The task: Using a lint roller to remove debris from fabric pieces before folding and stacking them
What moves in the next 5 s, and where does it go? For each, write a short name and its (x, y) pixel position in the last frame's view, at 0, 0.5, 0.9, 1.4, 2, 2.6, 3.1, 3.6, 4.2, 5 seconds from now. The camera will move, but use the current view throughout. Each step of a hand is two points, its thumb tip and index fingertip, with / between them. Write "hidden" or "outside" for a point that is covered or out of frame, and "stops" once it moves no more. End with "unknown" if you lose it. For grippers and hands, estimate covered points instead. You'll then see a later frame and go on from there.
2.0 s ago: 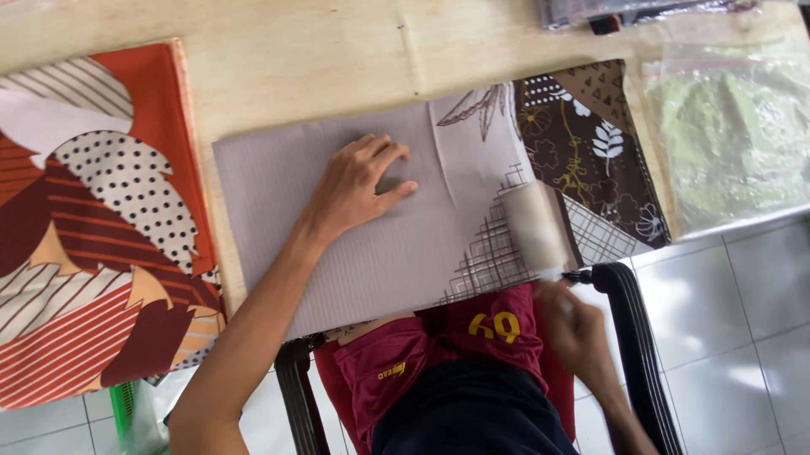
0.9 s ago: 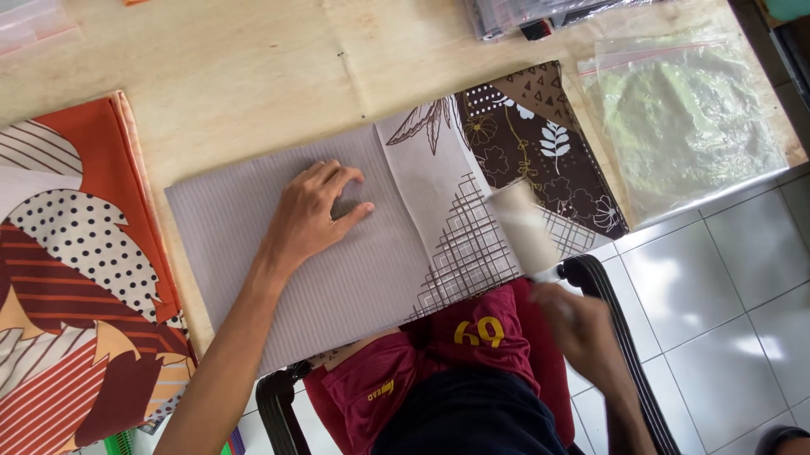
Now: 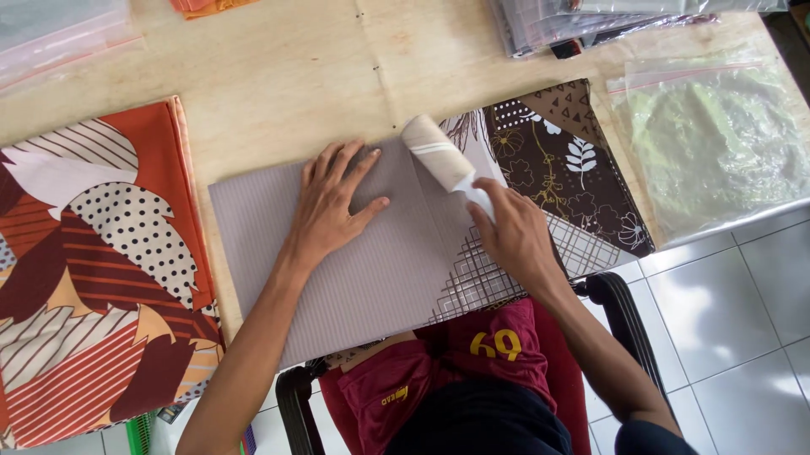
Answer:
lint roller with white handle: (444, 161) (576, 90) (516, 141) (714, 113) (692, 232) (697, 242) (725, 238) (639, 187) (517, 134) (570, 120)
left hand: (387, 201)/(379, 156) (389, 202)/(379, 150) (390, 204)/(380, 151) (380, 192)/(376, 146) (583, 144)/(614, 131) (559, 101)/(591, 95) (563, 91)/(583, 91) (489, 144)/(481, 108) (450, 174)/(441, 124) (449, 173)/(439, 122)
right hand: (472, 205)/(475, 189) (583, 136)/(595, 125) (539, 188)/(550, 171) (658, 175)/(658, 205) (640, 259)/(650, 247) (646, 257)/(647, 249) (662, 256)/(657, 252) (627, 248)/(646, 246) (525, 185)/(526, 172) (570, 168)/(574, 158)

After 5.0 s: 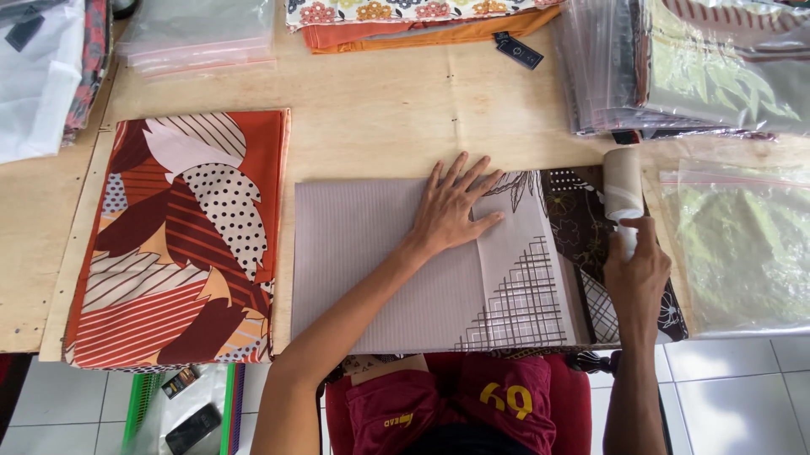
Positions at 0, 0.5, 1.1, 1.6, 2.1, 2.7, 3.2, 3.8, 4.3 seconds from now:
lint roller with white handle: (623, 192) (613, 189) (557, 191) (584, 185) (651, 187) (653, 186) (575, 216) (536, 303) (530, 319)
left hand: (502, 215)/(502, 170) (503, 215)/(502, 168) (502, 218)/(503, 172) (499, 217)/(502, 173) (501, 215)/(499, 169) (503, 216)/(502, 171) (500, 217)/(503, 172) (494, 209)/(492, 208) (494, 209)/(491, 207)
right hand: (616, 235)/(621, 227) (612, 228)/(622, 218) (562, 241)/(570, 229) (587, 235)/(595, 226) (643, 231)/(657, 225) (647, 228)/(659, 217) (583, 268)/(585, 256) (553, 375)/(534, 358) (550, 389)/(530, 382)

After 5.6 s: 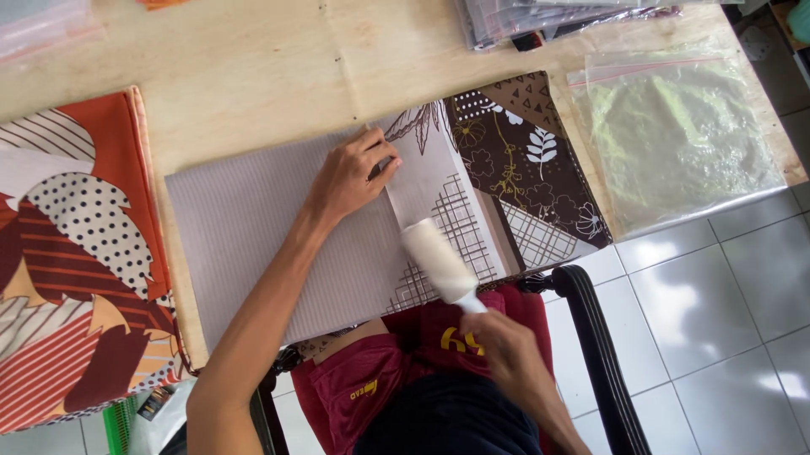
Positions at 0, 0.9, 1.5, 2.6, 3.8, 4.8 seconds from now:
lint roller with white handle: (444, 268) (571, 194) (564, 196) (441, 254) (485, 255) (602, 219)
right hand: (482, 337)/(462, 331) (568, 261)/(548, 255) (560, 269)/(548, 260) (473, 322)/(450, 322) (507, 332)/(485, 323) (595, 287)/(577, 286)

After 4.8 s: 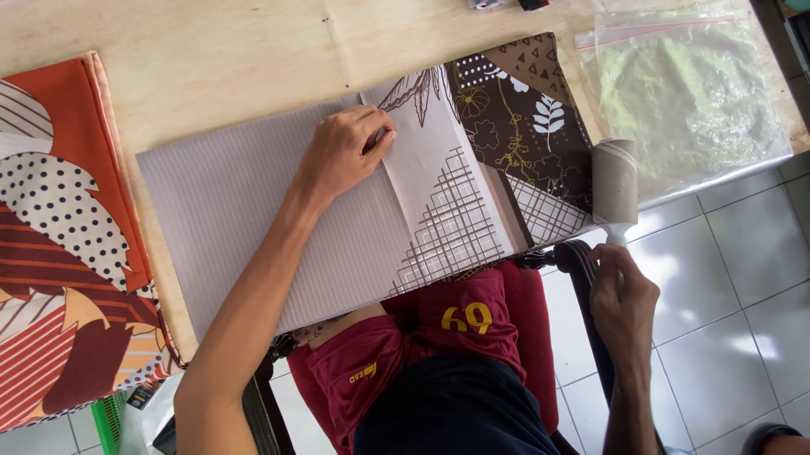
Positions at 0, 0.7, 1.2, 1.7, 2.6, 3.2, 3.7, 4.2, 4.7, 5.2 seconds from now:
lint roller with white handle: (615, 193) (606, 188) (583, 186) (542, 204) (624, 178) (520, 80) (545, 35) (369, 172) (412, 288) (375, 252)
left hand: (390, 133)/(386, 136) (389, 132)/(383, 135) (389, 134)/(385, 136) (389, 133)/(385, 136) (392, 133)/(387, 131) (395, 141)/(401, 108) (345, 85)/(351, 93) (366, 110)/(384, 89) (369, 120)/(379, 80) (340, 105)/(342, 93)
right hand: (607, 264)/(589, 264) (601, 263)/(582, 260) (580, 262)/(565, 255) (558, 281)/(540, 273) (611, 253)/(613, 239) (532, 139)/(537, 121) (554, 113)/(563, 93) (419, 173)/(414, 151) (467, 270)/(445, 254) (421, 246)/(411, 222)

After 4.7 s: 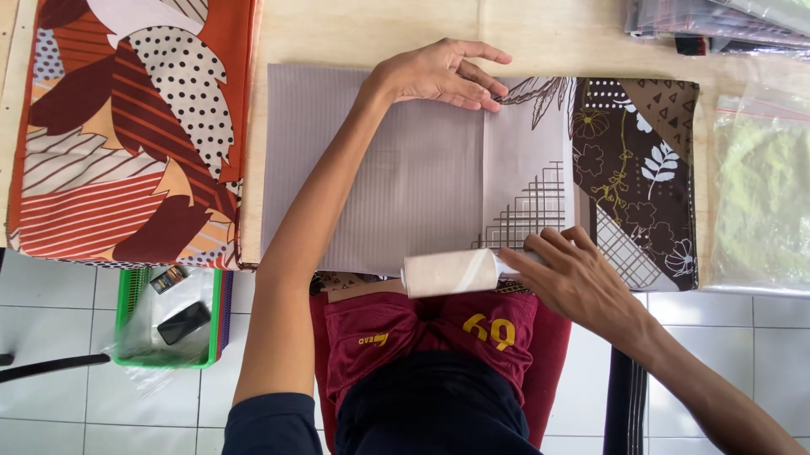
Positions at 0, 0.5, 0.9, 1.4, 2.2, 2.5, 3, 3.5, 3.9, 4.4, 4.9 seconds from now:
lint roller with white handle: (459, 272) (440, 224) (359, 208) (309, 91) (285, 77) (280, 156) (283, 73) (303, 61) (304, 124) (289, 257) (291, 268)
left hand: (489, 98)/(510, 65) (478, 72)/(485, 61) (405, 300)/(419, 284) (371, 281)/(370, 240) (368, 268)/(337, 215) (353, 257)/(320, 208) (350, 257)/(318, 206) (349, 261)/(315, 207) (216, 111)/(231, 112) (316, 124)/(314, 104) (312, 116)/(315, 100)
right hand: (519, 275)/(505, 252) (487, 235)/(485, 209) (413, 207)/(399, 189) (362, 108)/(352, 86) (342, 96)/(329, 73) (342, 150)/(319, 140) (346, 102)/(328, 79) (361, 89)/(346, 66) (351, 138)/(344, 115) (352, 257)/(342, 251) (377, 244)/(337, 256)

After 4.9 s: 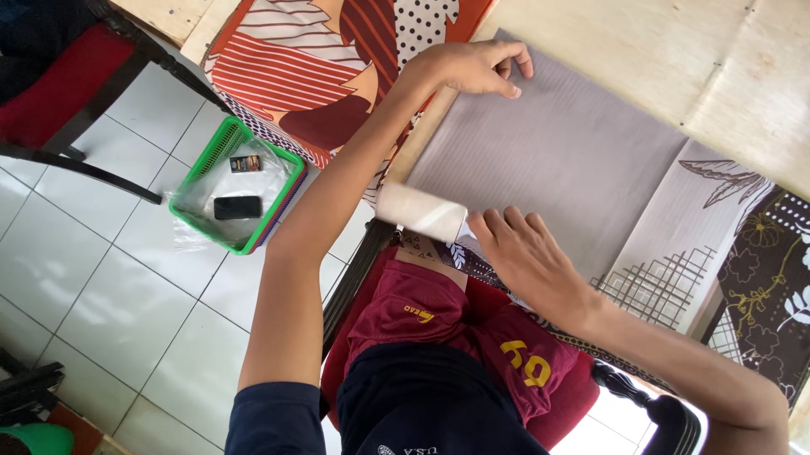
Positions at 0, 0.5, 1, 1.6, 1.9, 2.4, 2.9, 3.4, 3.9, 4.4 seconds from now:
lint roller with white handle: (429, 215) (445, 193) (460, 170) (446, 175) (426, 226) (423, 216) (447, 180) (470, 140) (454, 167) (497, 49)
left hand: (515, 94)/(523, 81) (517, 91)/(526, 79) (520, 90)/(526, 80) (520, 89)/(528, 78) (519, 89)/(528, 79) (520, 88)/(530, 79) (520, 87)/(530, 78) (518, 88)/(529, 78) (538, 257)/(544, 246) (501, 269)/(536, 230)
right hand: (516, 235)/(477, 227) (528, 230)/(491, 212) (500, 193)/(513, 184) (482, 199)/(490, 181) (465, 238)/(479, 224) (461, 233)/(476, 219) (483, 206)/(491, 188) (500, 170)/(510, 152) (496, 190)/(509, 188) (531, 72)/(541, 62)

